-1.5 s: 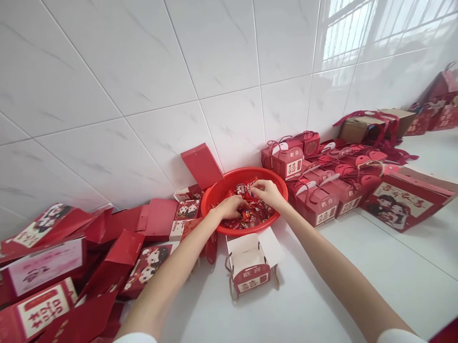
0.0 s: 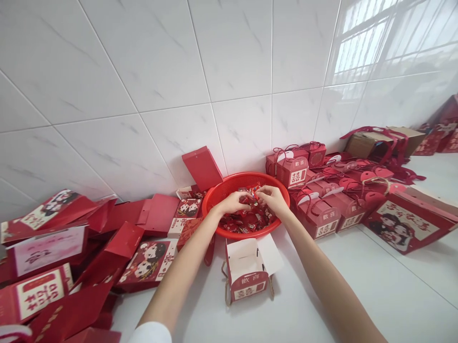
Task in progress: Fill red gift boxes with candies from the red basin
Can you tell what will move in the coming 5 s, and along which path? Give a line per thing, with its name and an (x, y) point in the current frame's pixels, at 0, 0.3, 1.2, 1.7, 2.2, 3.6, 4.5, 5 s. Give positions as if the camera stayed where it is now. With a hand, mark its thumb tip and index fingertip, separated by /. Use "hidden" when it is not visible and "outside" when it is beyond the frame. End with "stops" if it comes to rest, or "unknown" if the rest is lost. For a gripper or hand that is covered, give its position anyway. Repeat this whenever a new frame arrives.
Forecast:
left hand: (251, 209)/(254, 200) (248, 197)/(252, 186) (251, 194)/(248, 182) (250, 193)/(252, 189) (250, 196)/(249, 185) (241, 204)/(240, 208) (240, 194)/(241, 193) (241, 197)/(241, 191)
right hand: (256, 193)/(256, 194) (255, 194)/(256, 195) (247, 199)/(254, 195) (251, 197)/(256, 194) (258, 191)/(263, 190) (255, 190)/(258, 189) (255, 192)/(257, 191) (251, 198)/(252, 196)

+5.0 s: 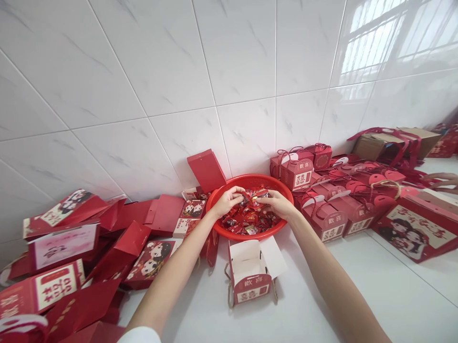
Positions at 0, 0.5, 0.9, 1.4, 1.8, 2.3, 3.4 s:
handful of red wrapped candies: (258, 197) (258, 193) (258, 193) (256, 188) (250, 236) (237, 243) hidden
left hand: (244, 198)/(245, 193) (246, 220)/(250, 219) (249, 223)/(245, 221) (247, 226)/(245, 223) (238, 265)/(241, 256) (232, 289)/(239, 245) (243, 287)/(245, 261)
right hand: (255, 200)/(256, 198) (258, 193)/(262, 193) (257, 194)/(262, 193) (263, 189)/(263, 185) (258, 234)/(253, 232) (248, 244)/(243, 247) (265, 277)/(267, 272)

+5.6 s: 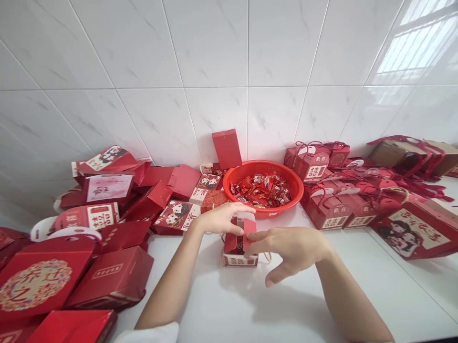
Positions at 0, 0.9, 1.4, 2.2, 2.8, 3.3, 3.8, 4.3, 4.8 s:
red gift box with tan rope handles: (240, 246) (232, 244) (238, 251) (261, 246) (276, 248) (283, 259) (314, 257) (389, 174) (390, 200)
left hand: (242, 235)/(258, 215) (233, 231)/(241, 208) (245, 231)/(231, 237) (265, 241)/(266, 232) (281, 231)/(281, 215) (309, 265)/(311, 247) (301, 245)/(300, 249) (311, 308)/(316, 309) (308, 299)/(315, 304)
right hand: (265, 290)/(248, 268) (253, 282)/(250, 261) (248, 242)/(254, 237) (278, 222)/(282, 227) (273, 258)/(280, 255) (281, 244)/(276, 246) (329, 225)/(331, 234) (421, 137)/(435, 140) (440, 151)/(457, 164)

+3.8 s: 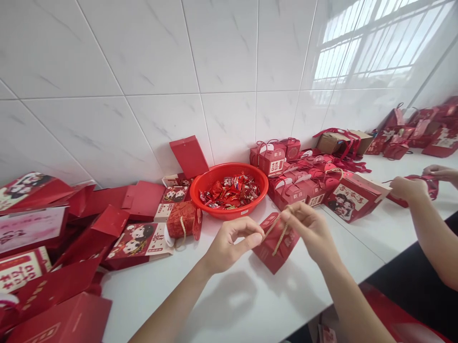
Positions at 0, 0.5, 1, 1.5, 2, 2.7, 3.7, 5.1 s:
red gift box with tan rope handles: (276, 243) (321, 161) (324, 182) (331, 209) (325, 208) stops
red gift box with white interior: (61, 321) (61, 321) (61, 321) (61, 321) (61, 321) (61, 321) (105, 324) (240, 243)
left hand: (262, 235)/(264, 239) (287, 290)/(291, 290) (284, 283)/(290, 286) (286, 284)/(291, 286) (286, 285)/(291, 285) (252, 253)/(256, 248) (144, 304)/(147, 273) (239, 230)/(244, 215)
right hand: (282, 212)/(287, 219) (336, 129)/(343, 131) (345, 139)/(356, 147) (334, 181)/(342, 187) (328, 180)/(334, 186) (327, 178)/(327, 179) (266, 211)/(267, 215) (238, 217)/(247, 222)

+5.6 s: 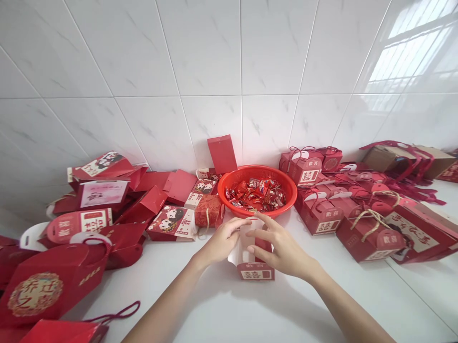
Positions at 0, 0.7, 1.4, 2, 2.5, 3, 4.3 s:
handful of red wrapped candies: hidden hidden hidden (261, 188) (259, 181) (265, 182) (266, 181)
left hand: (241, 231)/(254, 221) (236, 237)/(243, 222) (230, 187)/(237, 187) (238, 200)/(243, 192) (258, 190)/(266, 179) (242, 200)/(245, 194) (242, 193)/(247, 191)
right hand: (251, 247)/(246, 237) (274, 248)/(277, 245) (256, 187)/(260, 192) (259, 186)/(262, 192) (262, 180)/(265, 181) (265, 181)/(267, 181) (266, 179)/(269, 181)

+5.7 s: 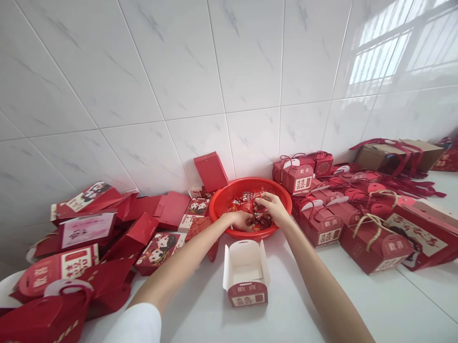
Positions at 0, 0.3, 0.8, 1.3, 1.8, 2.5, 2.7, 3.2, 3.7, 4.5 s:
left hand: (251, 234)/(254, 226) (253, 223)/(257, 218) (247, 193)/(252, 194) (246, 195)/(253, 194) (256, 204)/(253, 193) (251, 206)/(263, 195) (250, 208)/(260, 191) (248, 219)/(250, 216) (249, 195)/(249, 191) (258, 204)/(252, 204)
right hand: (254, 199)/(259, 201) (256, 197)/(260, 199) (257, 195)/(260, 198) (256, 196)/(259, 198) (254, 202)/(259, 198) (258, 193)/(258, 195) (256, 201)/(258, 194) (261, 198)/(266, 193) (263, 197)/(268, 191) (256, 198)/(260, 192)

